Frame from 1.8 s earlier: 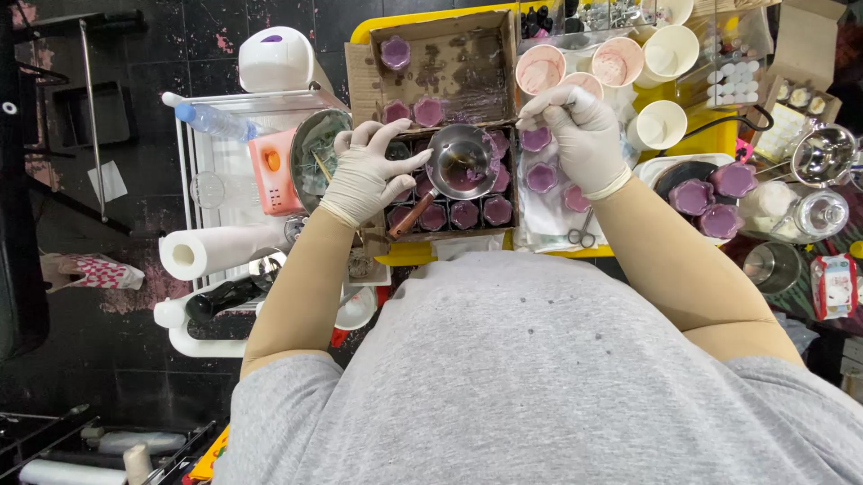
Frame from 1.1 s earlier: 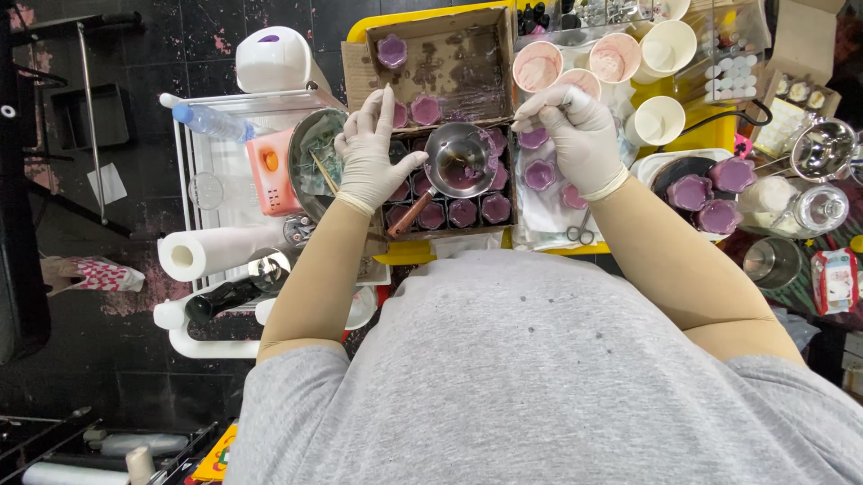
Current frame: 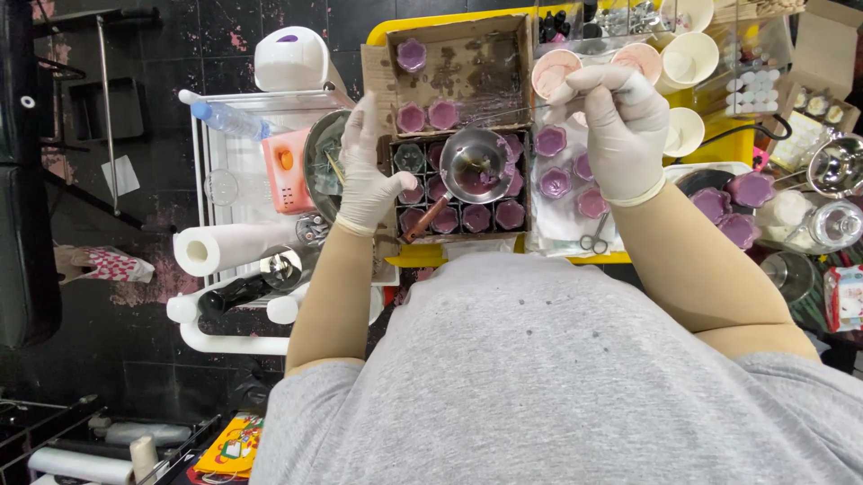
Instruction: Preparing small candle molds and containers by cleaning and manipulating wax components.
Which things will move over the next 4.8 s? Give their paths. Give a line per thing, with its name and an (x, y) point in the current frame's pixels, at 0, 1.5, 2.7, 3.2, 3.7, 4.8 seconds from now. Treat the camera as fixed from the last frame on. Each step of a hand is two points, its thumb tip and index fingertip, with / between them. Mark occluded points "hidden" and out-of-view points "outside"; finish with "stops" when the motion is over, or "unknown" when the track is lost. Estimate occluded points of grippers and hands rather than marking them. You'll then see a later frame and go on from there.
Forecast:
left hand: (428, 188)/(370, 95) (380, 201)/(367, 182) (381, 198)/(369, 179) (378, 201)/(366, 183) (376, 200)/(364, 181) (367, 202)/(355, 183)
right hand: (593, 89)/(575, 84) (511, 76)/(499, 67) (495, 91)/(482, 75) (485, 58)/(475, 44) (464, 60)/(453, 45) (441, 46)/(434, 35)

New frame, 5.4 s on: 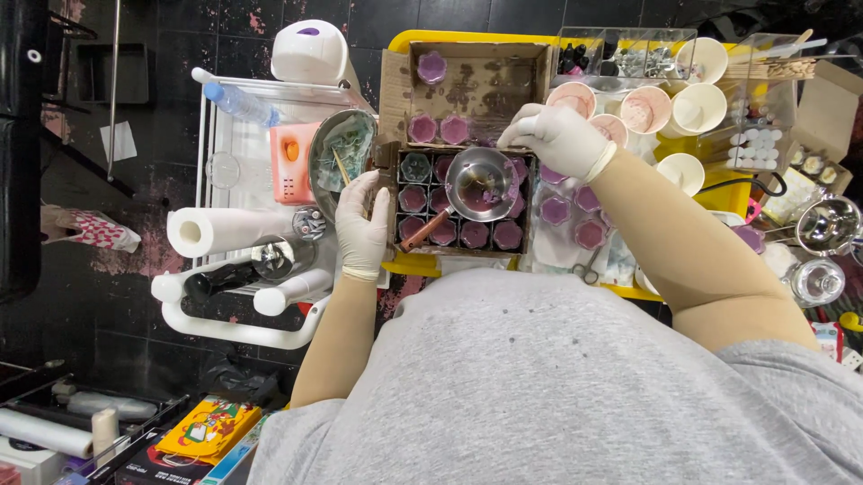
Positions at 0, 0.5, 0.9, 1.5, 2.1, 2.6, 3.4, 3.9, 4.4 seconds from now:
left hand: (385, 193)/(377, 174) (388, 195)/(380, 177) (389, 195)/(381, 177) (392, 194)/(385, 176) (395, 195)/(388, 177) (393, 196)/(387, 178) (531, 185)/(533, 164) (528, 182)/(529, 177) (527, 183)/(528, 176)
right hand: (514, 146)/(503, 146) (519, 133)/(512, 134) (515, 133)/(510, 135) (537, 127)/(524, 125) (520, 93)/(513, 91) (542, 110)/(536, 107) (591, 167)/(578, 160) (587, 169)/(576, 162) (580, 198)/(573, 187)

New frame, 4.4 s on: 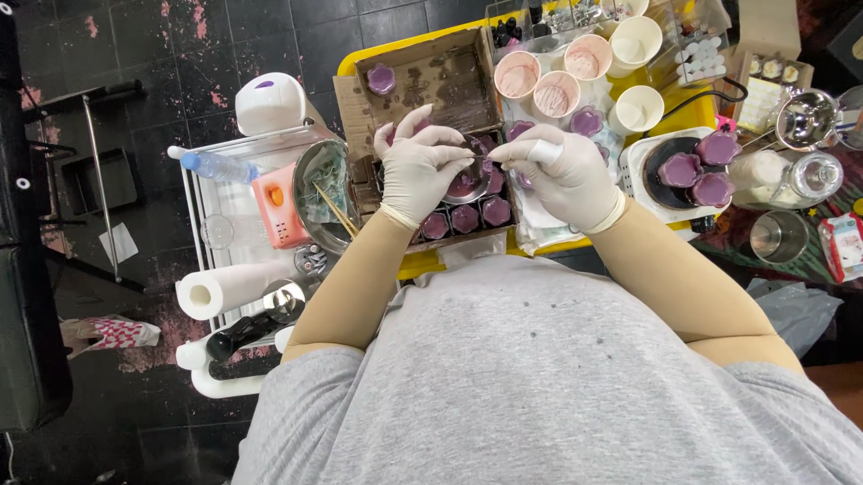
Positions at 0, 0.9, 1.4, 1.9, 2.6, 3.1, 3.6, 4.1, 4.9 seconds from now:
thin metal spatula: hidden hidden hidden hidden hidden hidden hidden (543, 181) (799, 190)
left hand: (469, 165)/(468, 159) (466, 169)/(467, 165) (448, 177)/(449, 154) (436, 171)/(394, 95) (421, 185)/(365, 97) (402, 177)/(425, 159) (403, 186)/(419, 165) (374, 155)/(367, 117) (607, 202)/(612, 165)
right hand: (511, 164)/(497, 157) (519, 189)/(496, 185) (539, 174)/(526, 172) (525, 202)/(514, 197) (541, 213)/(531, 210) (544, 211)/(535, 207) (547, 213)/(536, 208) (593, 189)/(583, 168) outside/(852, 203)

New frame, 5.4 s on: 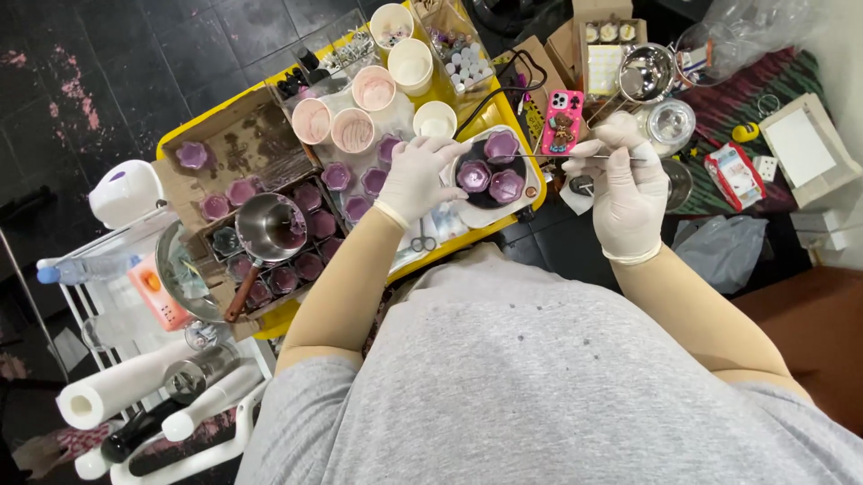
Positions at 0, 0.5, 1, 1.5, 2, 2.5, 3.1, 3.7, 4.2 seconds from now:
small faceted glass of purple wax: (472, 176) (482, 177) (484, 174) (444, 189) (365, 231) (354, 240) (347, 249) stops
thin metal spatula: (566, 158) (572, 155) (575, 151) (522, 173) (403, 241) (388, 246) (368, 246) hidden hidden
left hand: (463, 201)/(467, 148) (478, 208)/(481, 161) (482, 199)/(476, 162) (452, 213)/(436, 173) (393, 238)/(358, 211) (385, 244)/(352, 224) (381, 249)/(341, 231) stops
right hand: (619, 152)/(604, 135) (628, 148)/(611, 134) (634, 144)/(618, 129) (566, 174)/(555, 169) (433, 263)/(425, 255) (414, 257)/(407, 257) (393, 255)/(379, 248) (393, 268)/(382, 266) (404, 262)/(384, 262)

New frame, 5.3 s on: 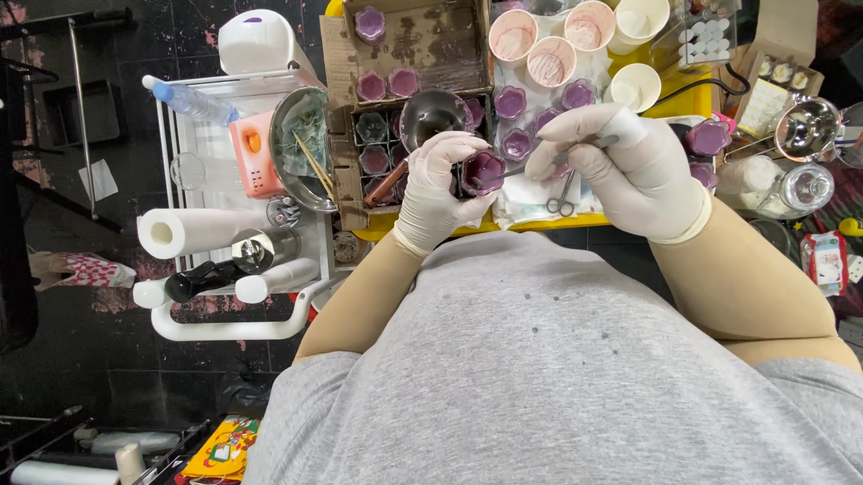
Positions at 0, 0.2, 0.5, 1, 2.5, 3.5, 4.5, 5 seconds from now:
small faceted glass of purple wax: (483, 171) (481, 171) (469, 161) (427, 138) hidden hidden (429, 131) (429, 133)
thin metal spatula: (542, 162) (540, 164) (528, 154) (478, 125) (499, 112) (487, 143) (493, 134) (490, 127)
left hand: (496, 185)/(471, 156) (496, 184)/(471, 155) (483, 179)/(461, 146) (437, 162)/(414, 127) (416, 152)/(414, 116) (402, 142)/(405, 108) (416, 159)/(410, 108) (419, 158)/(412, 107)
right hand: (574, 151)/(552, 138) (561, 155)/(539, 143) (547, 147)/(528, 140) (505, 110)/(493, 104) (531, 96)/(521, 88) (494, 144)/(484, 147) (535, 121)/(526, 113) (540, 113)/(531, 106)

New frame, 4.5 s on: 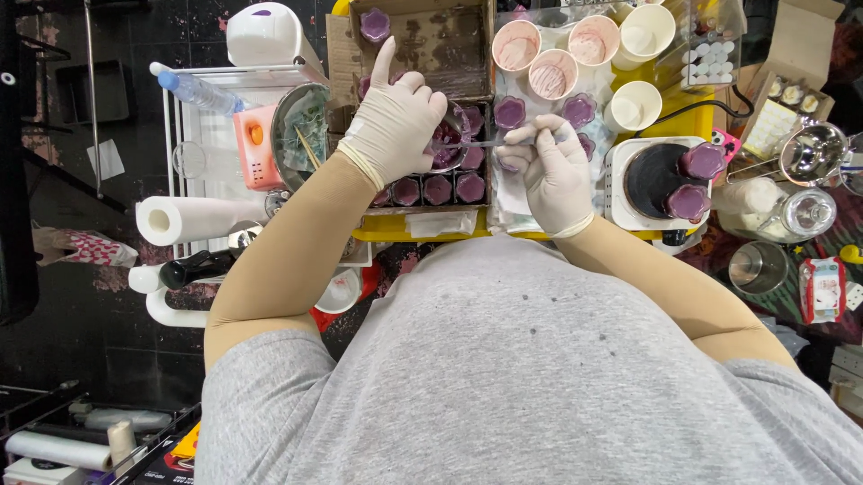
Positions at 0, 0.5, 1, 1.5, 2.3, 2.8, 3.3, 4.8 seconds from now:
small faceted glass of purple wax: (441, 135) (440, 137) (426, 135) (422, 133) (418, 129) (424, 144) (428, 151) (432, 151)
thin metal spatula: (504, 141) (502, 134) (500, 138) (500, 131) (498, 123) (499, 133) (496, 128) (499, 151)
left hand: (426, 162)/(423, 112) (429, 161)/(425, 111) (430, 157)/(418, 119) (438, 153)/(417, 119) (428, 148)/(418, 116) (433, 173)/(426, 132) stops
right hand: (547, 131)/(539, 123) (553, 124)/(545, 116) (545, 128)/(537, 123) (558, 122)/(549, 115) (555, 111)/(544, 103) (546, 126)/(531, 122) (548, 121)/(540, 122) (555, 140)/(546, 139)

